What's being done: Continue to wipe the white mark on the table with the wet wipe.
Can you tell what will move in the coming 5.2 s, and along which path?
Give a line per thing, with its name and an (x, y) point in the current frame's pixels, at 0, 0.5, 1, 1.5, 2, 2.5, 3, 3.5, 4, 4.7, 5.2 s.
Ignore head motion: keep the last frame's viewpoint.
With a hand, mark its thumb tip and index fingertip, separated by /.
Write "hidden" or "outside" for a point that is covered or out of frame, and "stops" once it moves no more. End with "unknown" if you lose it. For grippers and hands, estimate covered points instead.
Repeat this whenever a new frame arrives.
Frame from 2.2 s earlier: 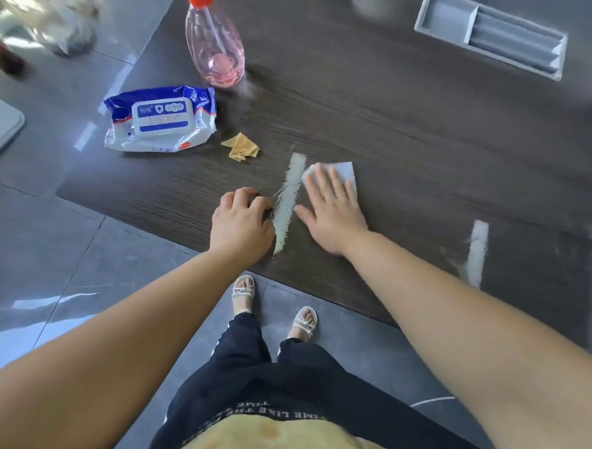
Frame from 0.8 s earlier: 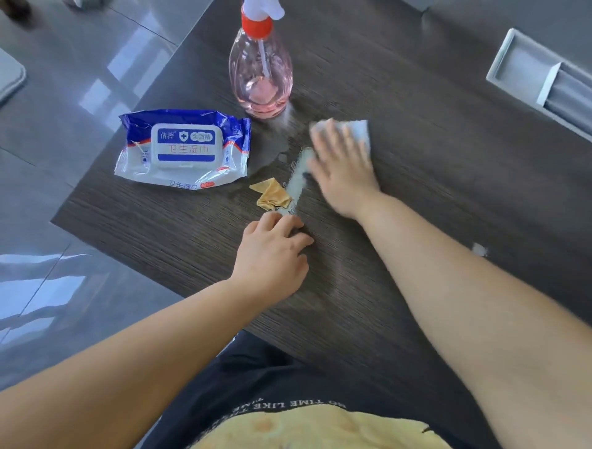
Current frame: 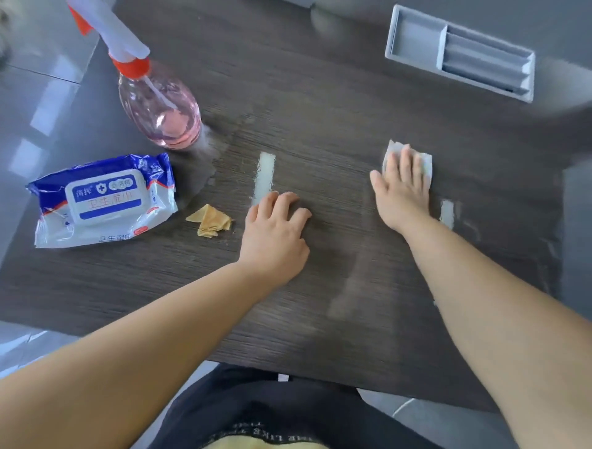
white wet wipe: (408, 165) (397, 123) (422, 148) (440, 195) (474, 227) (544, 245) (591, 230) outside outside (584, 383) outside
left hand: (298, 248)/(300, 225) (303, 217)/(301, 195) (350, 222)/(349, 203) (412, 250)/(402, 243) (442, 267)/(439, 249) (464, 273)/(458, 243) (488, 280)/(478, 245) (515, 299)/(507, 265) (506, 336)/(502, 302) (547, 382)/(542, 346) (549, 385)/(544, 350)
right hand: (376, 171)/(393, 150) (358, 125)/(377, 107) (386, 155)/(401, 136) (409, 210)/(422, 180) (450, 250)/(451, 216) (523, 260)/(518, 227) (562, 231)/(572, 210) (578, 257)/(591, 237) (578, 324)/outside (550, 394)/(546, 355) outside/(585, 385)

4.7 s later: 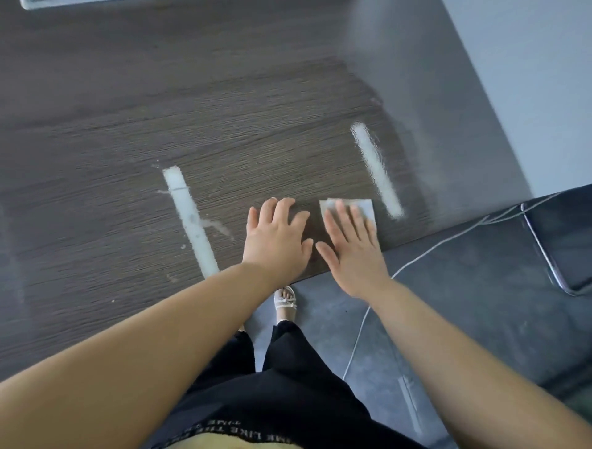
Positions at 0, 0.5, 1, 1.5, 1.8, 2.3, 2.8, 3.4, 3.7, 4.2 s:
white wet wipe: (349, 217) (392, 224) (394, 221) (253, 253) (321, 196) (271, 187) (224, 167) (179, 172) (161, 158) (154, 126)
left hand: (311, 233)/(305, 206) (326, 235)/(319, 207) (320, 238)/(311, 209) (211, 268)/(196, 244) (148, 288)/(133, 267) (99, 294)/(91, 278) (75, 302)/(78, 284) (46, 296)/(56, 283) (54, 248)/(59, 237) (73, 191)/(75, 188)
right hand: (315, 243)/(325, 211) (367, 251)/(369, 217) (371, 254)/(369, 218) (231, 300)/(228, 253) (298, 220)/(311, 186) (237, 205)/(252, 173) (195, 187)/(208, 156) (141, 200)/(158, 163) (146, 194)/(146, 160) (141, 161)/(139, 131)

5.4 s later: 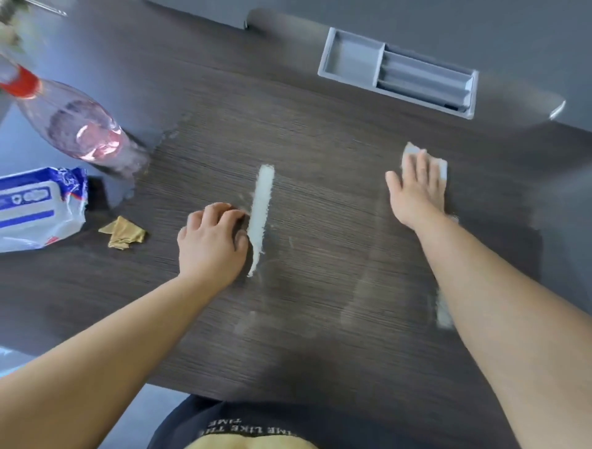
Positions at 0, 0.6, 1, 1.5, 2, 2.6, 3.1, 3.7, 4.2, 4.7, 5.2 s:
white wet wipe: (425, 167) (328, 110) (367, 137) (459, 176) (501, 195) (493, 258) (429, 293) (255, 307) (213, 272) (199, 182) (183, 252)
left hand: (240, 229)/(240, 211) (224, 226)/(234, 217) (239, 230)/(247, 222) (342, 247)/(342, 223) (403, 268)/(400, 240) (407, 270)/(404, 239) (335, 295)/(335, 272) (167, 330)/(172, 299) (140, 322)/(148, 290) (141, 311)/(149, 286) (117, 310)/(132, 290)
right hand: (389, 171)/(408, 154) (286, 118)/(312, 100) (329, 137)/(347, 123) (420, 172)/(442, 160) (464, 196)/(484, 178) (455, 265)/(476, 237) (387, 302)/(416, 272) (212, 336)/(235, 289) (173, 313)/(187, 264) (170, 209)/(179, 171) (159, 298)/(164, 256)

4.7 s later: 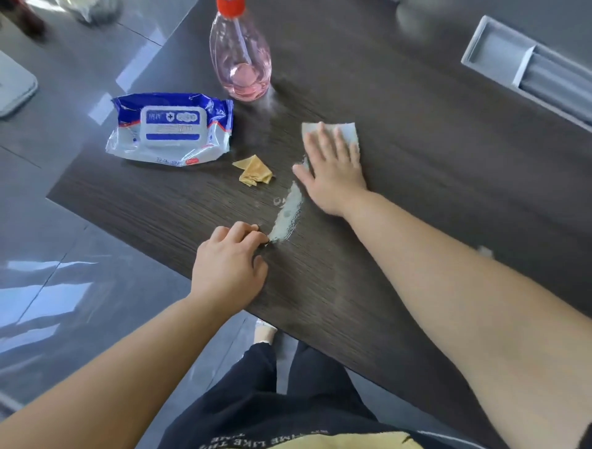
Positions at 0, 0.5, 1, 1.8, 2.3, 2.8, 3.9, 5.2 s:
white wet wipe: (331, 142) (305, 204) (214, 225) (362, 291) (407, 343) (497, 394) outside (434, 345)
left hand: (262, 249)/(266, 228) (245, 241)/(256, 227) (173, 262)/(177, 246) (217, 282)/(231, 269) (303, 331)/(311, 307) (414, 389)/(423, 366) (440, 388)/(447, 361) (368, 330)/(377, 294)
right hand: (299, 161)/(312, 128) (276, 242)/(282, 204) (190, 268)/(190, 224) (333, 308)/(348, 269) (371, 364)/(387, 322) (458, 402)/(476, 365) (565, 410)/outside (395, 378)/(419, 338)

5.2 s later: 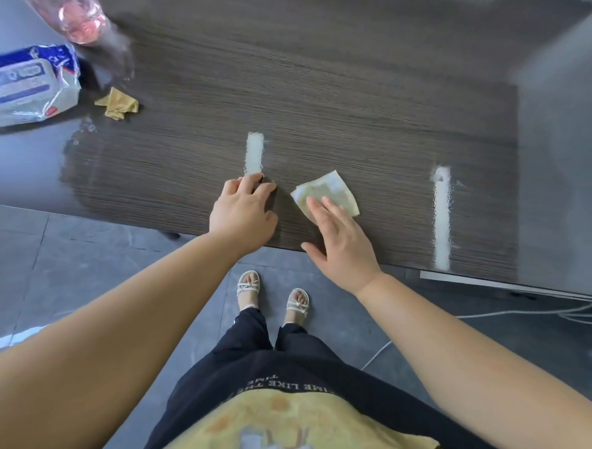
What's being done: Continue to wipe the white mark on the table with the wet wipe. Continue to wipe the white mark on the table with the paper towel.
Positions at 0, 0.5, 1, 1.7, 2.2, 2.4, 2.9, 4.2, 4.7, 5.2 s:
white wet wipe: (326, 197) (316, 212) (336, 215) (357, 205) (277, 219) (324, 157) (274, 120) (193, 132) (262, 76) (225, 9)
left hand: (270, 207)/(271, 177) (271, 211)/(272, 178) (274, 213)/(272, 178) (277, 217)/(273, 178) (212, 203)/(208, 181) (180, 209)/(172, 184) (140, 205)/(135, 184) (82, 187)/(96, 177) (156, 147)/(160, 140) (172, 127)/(162, 114)
right hand: (305, 238)/(313, 196) (289, 258)/(302, 226) (348, 205)/(345, 198) (342, 229)/(354, 197) (256, 263)/(261, 229) (302, 182)/(311, 149) (249, 143)/(262, 110) (179, 164)/(184, 129) (242, 98)/(252, 69) (202, 28)/(213, 6)

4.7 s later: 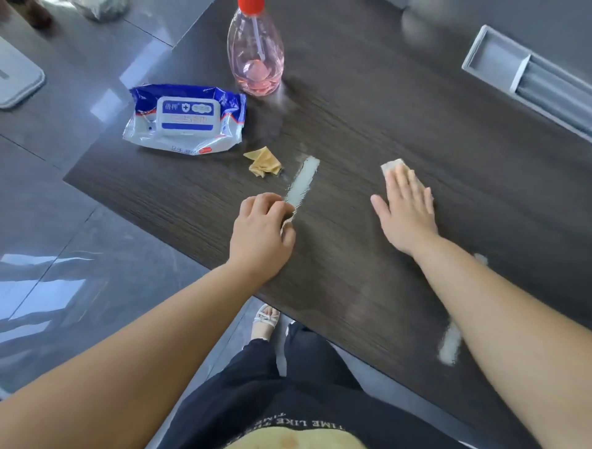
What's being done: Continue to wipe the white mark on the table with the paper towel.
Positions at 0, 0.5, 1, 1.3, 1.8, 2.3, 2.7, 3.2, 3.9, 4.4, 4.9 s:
white wet wipe: (403, 180) (388, 103) (348, 78) (398, 62) (438, 83) (461, 154) (520, 203) (539, 208) outside outside outside
left hand: (288, 221)/(289, 209) (306, 204)/(298, 183) (333, 183)/(324, 167) (362, 181)/(355, 171) (391, 179)/(379, 163) (434, 220)/(423, 205) (456, 257)/(449, 239) (492, 264)/(498, 232) (512, 289)/(522, 258) (512, 337)/(522, 307) (530, 367)/(538, 335)
right hand: (375, 193)/(393, 166) (361, 113)/(375, 94) (321, 98)/(331, 72) (374, 76)/(384, 56) (408, 98)/(422, 76) (433, 176)/(440, 148) (487, 218)/(503, 193) (509, 222)/(523, 194) outside (570, 315)/outside (576, 400)/outside

